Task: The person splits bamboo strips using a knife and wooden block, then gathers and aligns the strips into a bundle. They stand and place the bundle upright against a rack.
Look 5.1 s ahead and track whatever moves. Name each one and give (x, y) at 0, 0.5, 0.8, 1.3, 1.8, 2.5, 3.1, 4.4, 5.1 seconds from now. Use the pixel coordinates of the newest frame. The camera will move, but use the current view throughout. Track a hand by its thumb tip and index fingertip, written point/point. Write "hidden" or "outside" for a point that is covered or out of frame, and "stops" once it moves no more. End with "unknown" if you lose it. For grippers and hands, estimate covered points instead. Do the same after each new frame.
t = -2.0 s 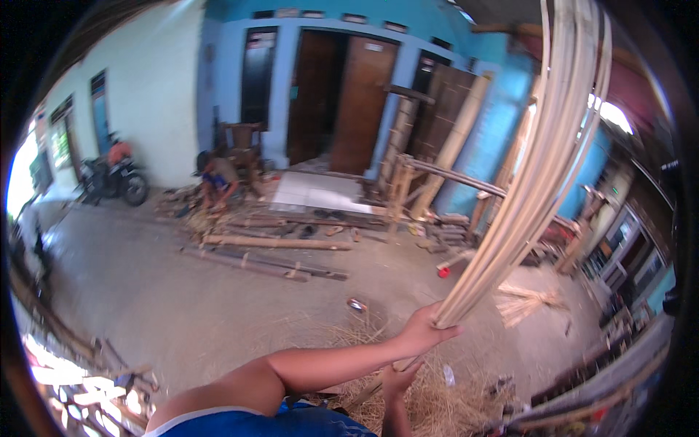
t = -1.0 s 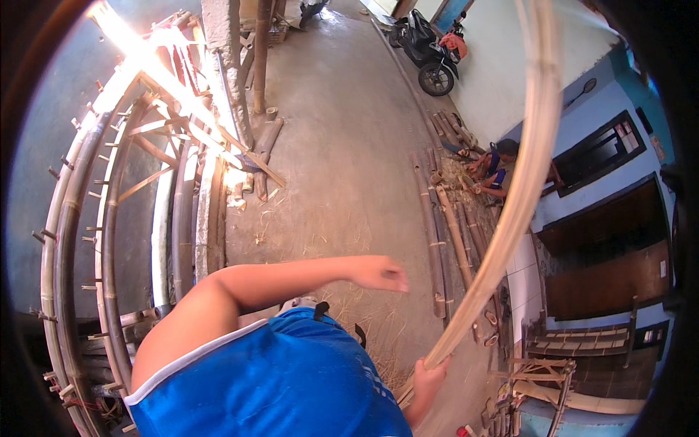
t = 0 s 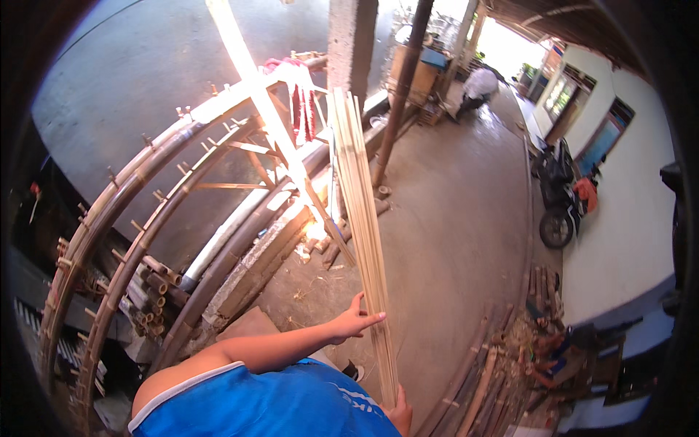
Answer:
bundle of bamboo strips: (366, 235) (286, 167) (263, 130) (259, 98) (277, 105) (245, 101) (233, 80) (247, 100) (247, 100)
bundle of bamboo strips: (278, 131) (278, 131) (278, 131) (278, 131) (278, 131) (278, 131) (250, 91) (259, 114) (264, 128)
left hand: (383, 316)/(363, 296) (328, 209)/(307, 206) (270, 148)/(257, 149) (257, 117)/(251, 114) (252, 104)/(248, 103) (259, 135)/(252, 135) (262, 133)/(258, 133) (276, 288)/(277, 296) (270, 206)/(269, 209)
right hand: (378, 405)/(399, 384) (364, 295)/(367, 266) (317, 227)/(320, 203) (356, 205)/(358, 198) (381, 200)/(379, 196) (306, 162)/(304, 159) (267, 133)/(265, 133) (263, 131)/(260, 128) (298, 169)/(300, 171)

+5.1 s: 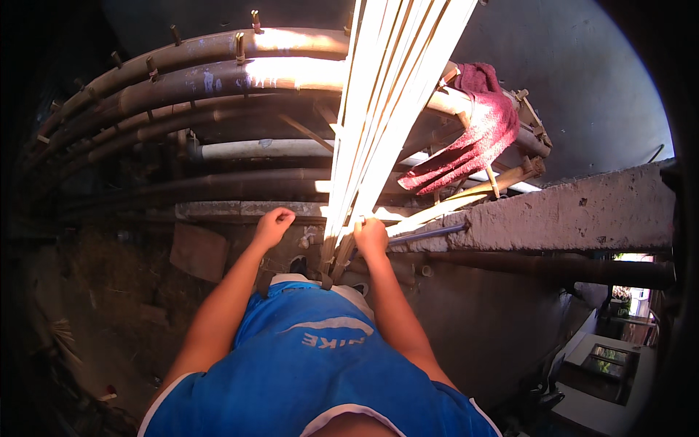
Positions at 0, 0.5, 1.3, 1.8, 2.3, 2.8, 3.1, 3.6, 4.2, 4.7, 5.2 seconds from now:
bundle of bamboo strips: (355, 126) (355, 157) (352, 161) (352, 161) (352, 161) (348, 167) (332, 164) (332, 166) (330, 156) (345, 157) (355, 143)
bundle of bamboo strips: (388, 126) (372, 158) (370, 164) (371, 162) hidden hidden hidden hidden hidden hidden hidden
left hand: (292, 219)/(290, 217) (332, 220)/(326, 208) (313, 245)/(310, 248) (315, 235)/(311, 231) (299, 227)/(305, 217) (246, 283)/(245, 281) (245, 292)/(243, 289) (300, 270)/(299, 267) (353, 227)/(350, 219) (364, 217)/(358, 209) (360, 214)/(358, 209)
right hand: (359, 220)/(361, 220) (343, 249)/(342, 247) (341, 233)/(344, 235) (337, 256)/(339, 253) (343, 279)/(345, 277) (329, 260)/(330, 263) (318, 254)/(319, 259) (347, 261)/(347, 261) (355, 214)/(363, 211) (364, 218)/(361, 213) (380, 203)/(378, 199)

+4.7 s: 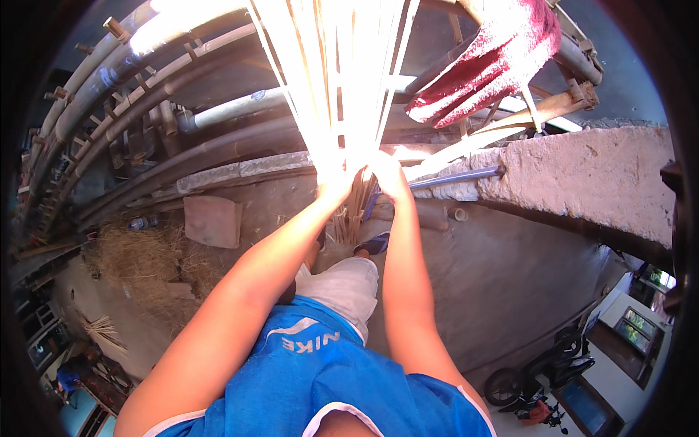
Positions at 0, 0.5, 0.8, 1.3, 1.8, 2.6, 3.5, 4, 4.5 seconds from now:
bundle of bamboo strips: (339, 93) (345, 75) (346, 70) (359, 53) (361, 27) outside outside outside outside
right hand: (368, 164)/(364, 157) (381, 143)/(380, 138) (372, 139)/(386, 129) (379, 133)/(383, 128) (411, 51)/(416, 42) outside outside outside outside

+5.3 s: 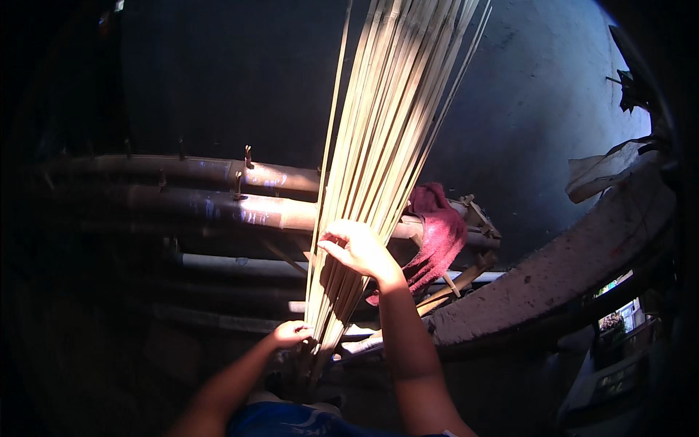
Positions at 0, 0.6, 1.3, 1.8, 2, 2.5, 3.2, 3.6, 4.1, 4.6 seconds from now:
bundle of bamboo strips: (366, 180) (364, 202) (357, 195) (362, 182) (358, 178) (362, 173) (368, 165) stops
left hand: (312, 333)/(313, 331) (313, 237)/(313, 231) (328, 210)/(313, 198) (340, 198)/(335, 172) (334, 197)/(330, 171) (342, 200)/(341, 175) (344, 200)/(340, 173) (345, 200)/(342, 175) (348, 200)/(335, 164) (349, 200)/(334, 171)
right hand: (322, 245)/(325, 239) (333, 246)/(339, 244) (351, 226)/(359, 224) (357, 221)/(359, 225) (348, 224)/(352, 222) (356, 194)/(359, 190) (372, 160)/(372, 158) (371, 134)/(373, 131) (339, 108)/(352, 110) (334, 134)/(340, 136)

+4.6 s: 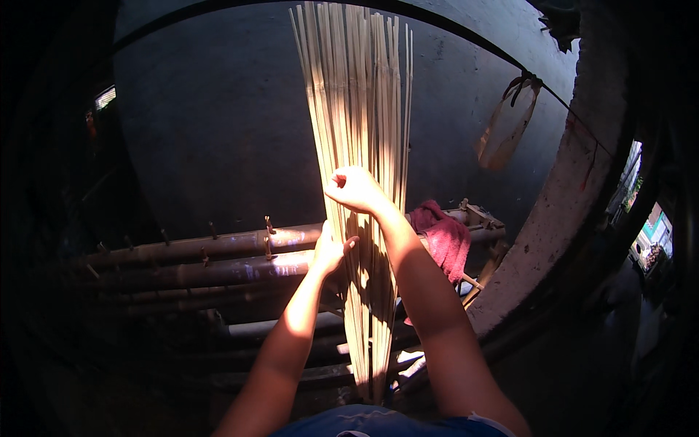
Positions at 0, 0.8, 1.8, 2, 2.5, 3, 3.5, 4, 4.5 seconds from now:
bundle of bamboo strips: (366, 202) (362, 201) (363, 213) (358, 217) (360, 228) stops
right hand: (327, 190)/(333, 190) (378, 164)/(380, 168) (396, 166)/(403, 167) (376, 186)/(398, 182) (388, 183)/(386, 191) (384, 245)/(390, 240) (403, 217)/(403, 217) (405, 203)/(397, 205) (370, 207)/(370, 202)

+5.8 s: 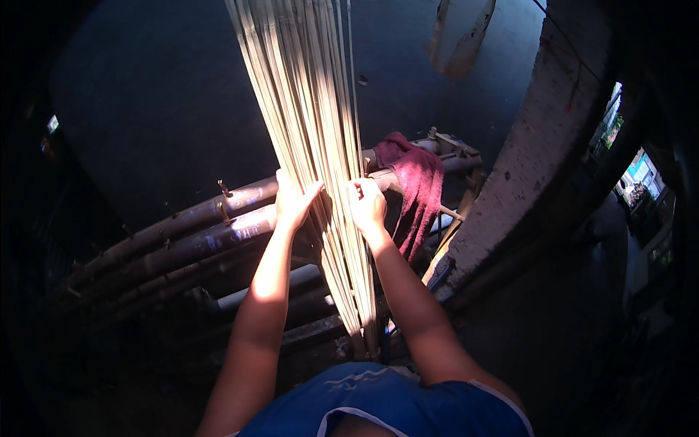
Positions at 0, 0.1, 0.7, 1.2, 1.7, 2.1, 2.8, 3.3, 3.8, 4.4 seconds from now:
bundle of bamboo strips: (322, 169) (323, 168) (322, 164) (321, 166) (319, 169) (322, 167) (322, 171) (323, 174) (326, 181) (323, 185)
right hand: (353, 184)/(356, 181) (357, 177)/(360, 174) (364, 167)/(365, 167) (359, 222)/(365, 223) (352, 190)/(354, 182) (373, 207)/(377, 208) (368, 217)/(370, 215) (363, 212)/(366, 213) (385, 218)/(382, 215) (349, 261)/(351, 246)

